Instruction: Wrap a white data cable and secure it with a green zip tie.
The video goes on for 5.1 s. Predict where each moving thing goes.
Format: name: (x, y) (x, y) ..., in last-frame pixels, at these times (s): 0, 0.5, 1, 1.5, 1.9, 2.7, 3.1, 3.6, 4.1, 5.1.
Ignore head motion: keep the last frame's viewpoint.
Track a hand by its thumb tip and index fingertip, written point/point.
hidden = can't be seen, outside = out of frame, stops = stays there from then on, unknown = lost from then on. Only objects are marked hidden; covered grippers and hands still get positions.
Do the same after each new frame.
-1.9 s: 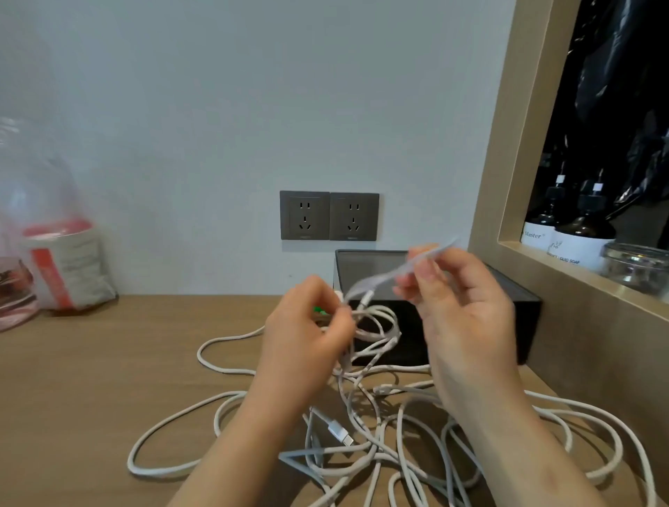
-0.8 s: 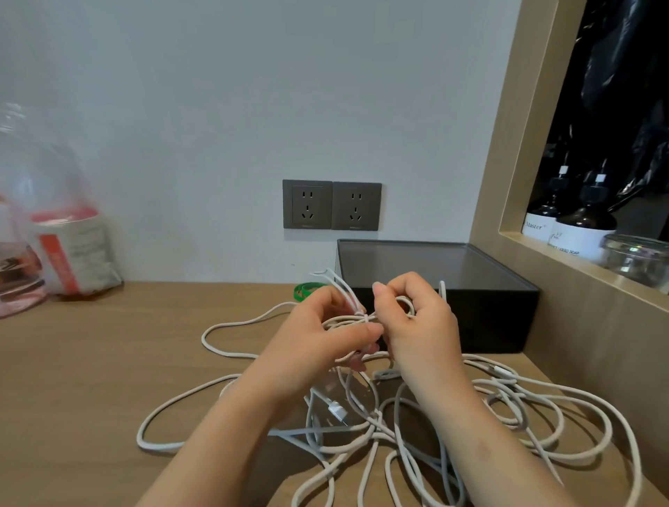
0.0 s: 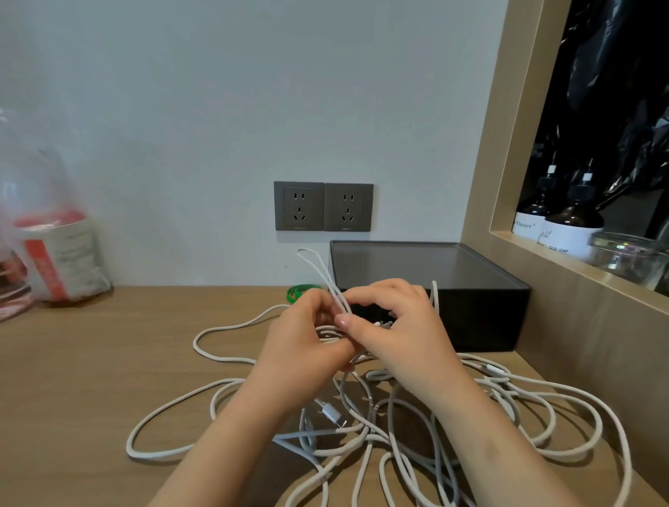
coiled white data cable: (340, 335) (361, 341) (366, 345) (369, 342) (372, 335) (358, 338) (340, 302) (351, 330) (337, 364) (326, 395)
pale lilac cable tie: (330, 284) (350, 252) (370, 247) (367, 249) (386, 246) (291, 300) (262, 299) (278, 301) (300, 288) (270, 292)
left hand: (354, 339)/(351, 318) (354, 345)/(358, 330) (370, 322)/(364, 320) (361, 313)/(366, 313) (363, 318)/(360, 325) (348, 299)/(359, 311) (317, 284)/(325, 298) (332, 297)/(342, 304) (298, 274)/(320, 291) (218, 237)/(215, 234)
right hand: (332, 314)/(326, 298) (349, 293)/(349, 294) (356, 288)/(352, 285) (350, 289)/(355, 292) (358, 284)/(370, 286) (355, 286)/(357, 309) (339, 303)/(338, 290) (340, 308)/(339, 287) (330, 327)/(320, 324) (318, 357)/(320, 363)

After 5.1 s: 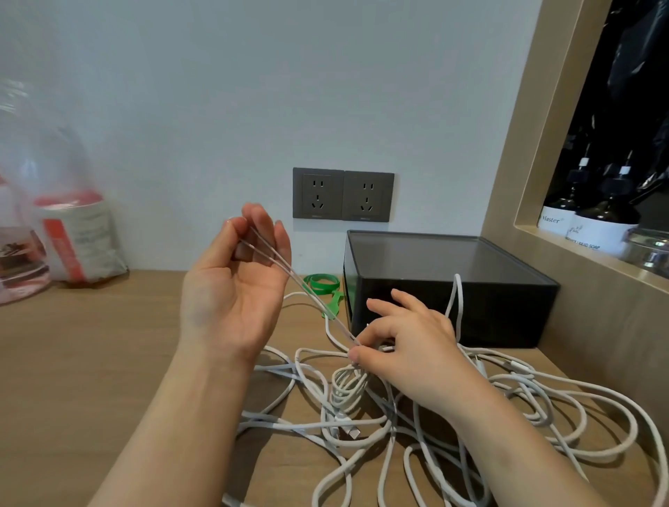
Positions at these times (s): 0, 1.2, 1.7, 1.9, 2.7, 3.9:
coiled white data cable: (350, 385) (388, 337) (398, 343) (410, 338) (378, 296) (390, 324)
pale lilac cable tie: (296, 278) (373, 281) (395, 281) (407, 284) (374, 293) (387, 304)
left hand: (244, 220)/(243, 216) (380, 322)/(383, 321) (385, 327)/(378, 329) (403, 323)/(392, 326) (402, 341)/(378, 285) (371, 299)/(362, 311)
right hand: (341, 347)/(344, 352) (373, 292)/(364, 306) (386, 282)/(378, 298) (396, 274)/(388, 291) (379, 299)/(371, 299) (395, 291)/(385, 294)

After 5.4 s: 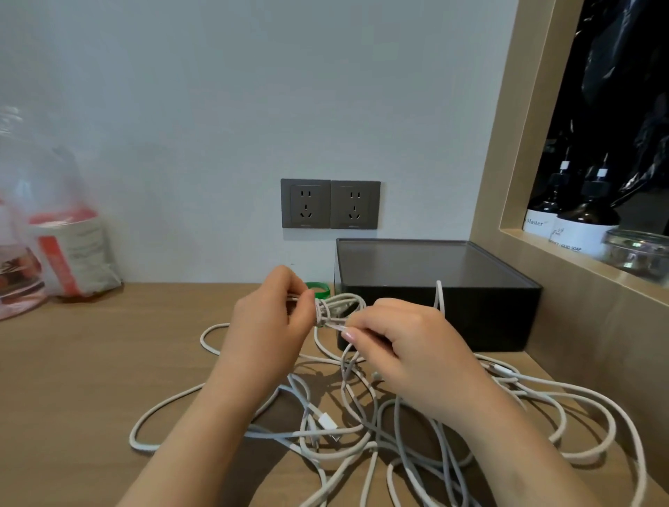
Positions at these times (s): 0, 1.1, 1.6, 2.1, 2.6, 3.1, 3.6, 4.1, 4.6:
coiled white data cable: (329, 309) (330, 273) (358, 284) (353, 289) (338, 278) (364, 294) (356, 289) (353, 287) (349, 285)
pale lilac cable tie: (327, 318) (322, 288) (354, 292) (351, 292) (340, 285) (360, 301) (352, 294) (348, 290) (343, 290)
left hand: (311, 285)/(307, 302) (300, 280)/(306, 293) (353, 296)/(349, 287) (342, 293)/(351, 289) (323, 285)/(335, 274) (348, 301)/(363, 288) (340, 292)/(352, 281) (336, 288)/(347, 277) (327, 285)/(339, 278)
right hand: (339, 325)/(329, 329) (338, 307)/(323, 313) (358, 288)/(359, 302) (350, 298)/(353, 291) (376, 293)/(364, 286) (378, 283)/(368, 277) (367, 290)/(370, 288) (363, 291)/(354, 283) (361, 284)/(355, 285)

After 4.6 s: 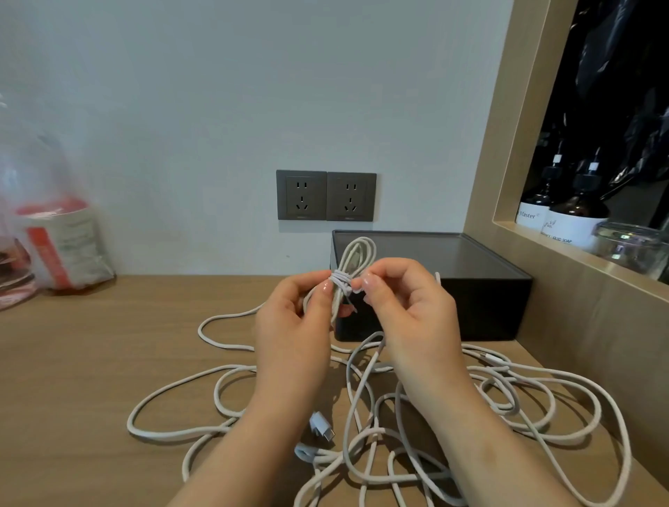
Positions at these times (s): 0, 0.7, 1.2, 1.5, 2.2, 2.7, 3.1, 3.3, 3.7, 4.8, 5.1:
coiled white data cable: (348, 276) (351, 271) (359, 275) (363, 285) (363, 279) (364, 275) (364, 275) (362, 278) (367, 285) (352, 274) (342, 277)
pale lilac cable tie: (343, 281) (351, 273) (360, 283) (358, 287) (364, 284) (364, 277) (363, 276) (358, 280) (364, 289) (351, 277) (344, 276)
left hand: (326, 277)/(338, 270) (348, 285)/(358, 273) (356, 297)/(368, 275) (345, 293)/(363, 284) (359, 301)/(365, 280) (355, 296)/(367, 276) (353, 295)/(366, 274) (347, 294)/(362, 276) (344, 299)/(365, 283) (339, 290)/(347, 273) (321, 287)/(319, 273)
right hand: (361, 275)/(355, 275) (360, 285)/(355, 270) (364, 290)/(360, 293) (356, 294)/(354, 303) (364, 291)/(366, 290) (362, 283)/(363, 276) (363, 286)/(361, 281) (354, 289)/(357, 289) (351, 302)/(366, 300) (368, 283)/(364, 293) (371, 285)/(368, 293)

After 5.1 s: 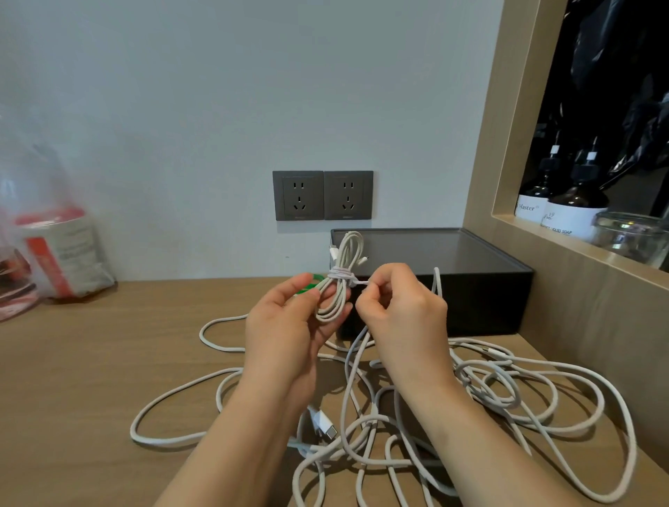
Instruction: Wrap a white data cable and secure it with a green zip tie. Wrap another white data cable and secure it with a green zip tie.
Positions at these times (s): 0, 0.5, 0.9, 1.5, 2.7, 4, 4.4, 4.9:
coiled white data cable: (341, 276) (352, 283) (336, 288) (350, 277) (356, 279) (326, 279) (246, 271) (270, 271)
pale lilac cable tie: (343, 275) (352, 279) (336, 293) (351, 280) (355, 283) (324, 281) (251, 280) (271, 276)
left hand: (320, 287)/(318, 273) (341, 292)/(346, 289) (338, 312)/(330, 290) (345, 296)/(347, 286) (357, 299)/(353, 292) (323, 304)/(317, 288) (257, 290)/(250, 284) (276, 278)/(267, 271)
right hand: (370, 284)/(367, 292) (363, 284)/(363, 283) (353, 303)/(345, 300) (355, 283)/(347, 273) (359, 291)/(356, 287) (357, 287)/(347, 283) (331, 256)/(328, 258) (334, 269)/(338, 276)

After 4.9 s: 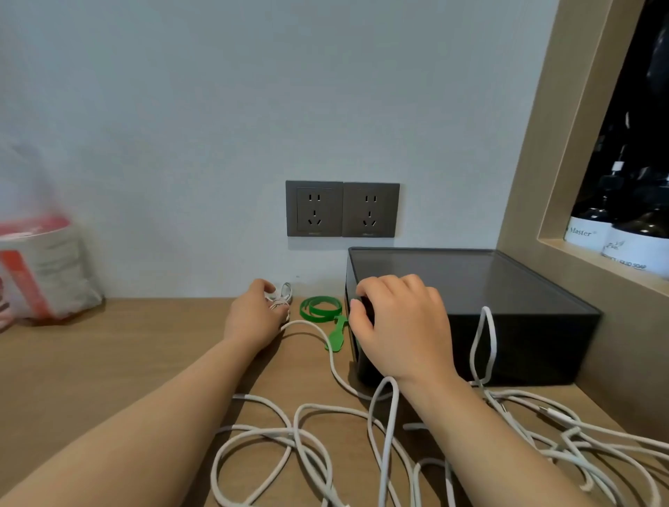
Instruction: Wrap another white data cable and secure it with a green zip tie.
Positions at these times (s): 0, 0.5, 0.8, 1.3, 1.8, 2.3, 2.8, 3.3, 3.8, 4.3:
coiled white data cable: (280, 298) (297, 314) (288, 342) stops
pale lilac cable tie: (280, 300) (297, 312) (294, 320) (289, 341) stops
loose white data cable: (308, 444) (308, 444) (308, 444) (308, 444) (329, 474) (341, 467) (332, 476) (356, 446) (366, 447) (351, 459)
left hand: (285, 301)/(275, 292) (283, 302)/(283, 306) (322, 313)/(315, 282) (410, 443)/(415, 396) (308, 454)/(317, 441) (342, 442)/(349, 436) (291, 217)/(309, 228) (269, 223)/(296, 233) (323, 381)/(352, 397) (317, 452)/(342, 432)
right hand: (358, 302)/(361, 309) (360, 304)/(355, 290) (408, 326)/(393, 305) outside/(457, 486) outside/(395, 455) (441, 454)/(430, 423) (315, 423)/(337, 337) (450, 303)/(447, 347) (473, 391)/(485, 410) (377, 415)/(340, 417)

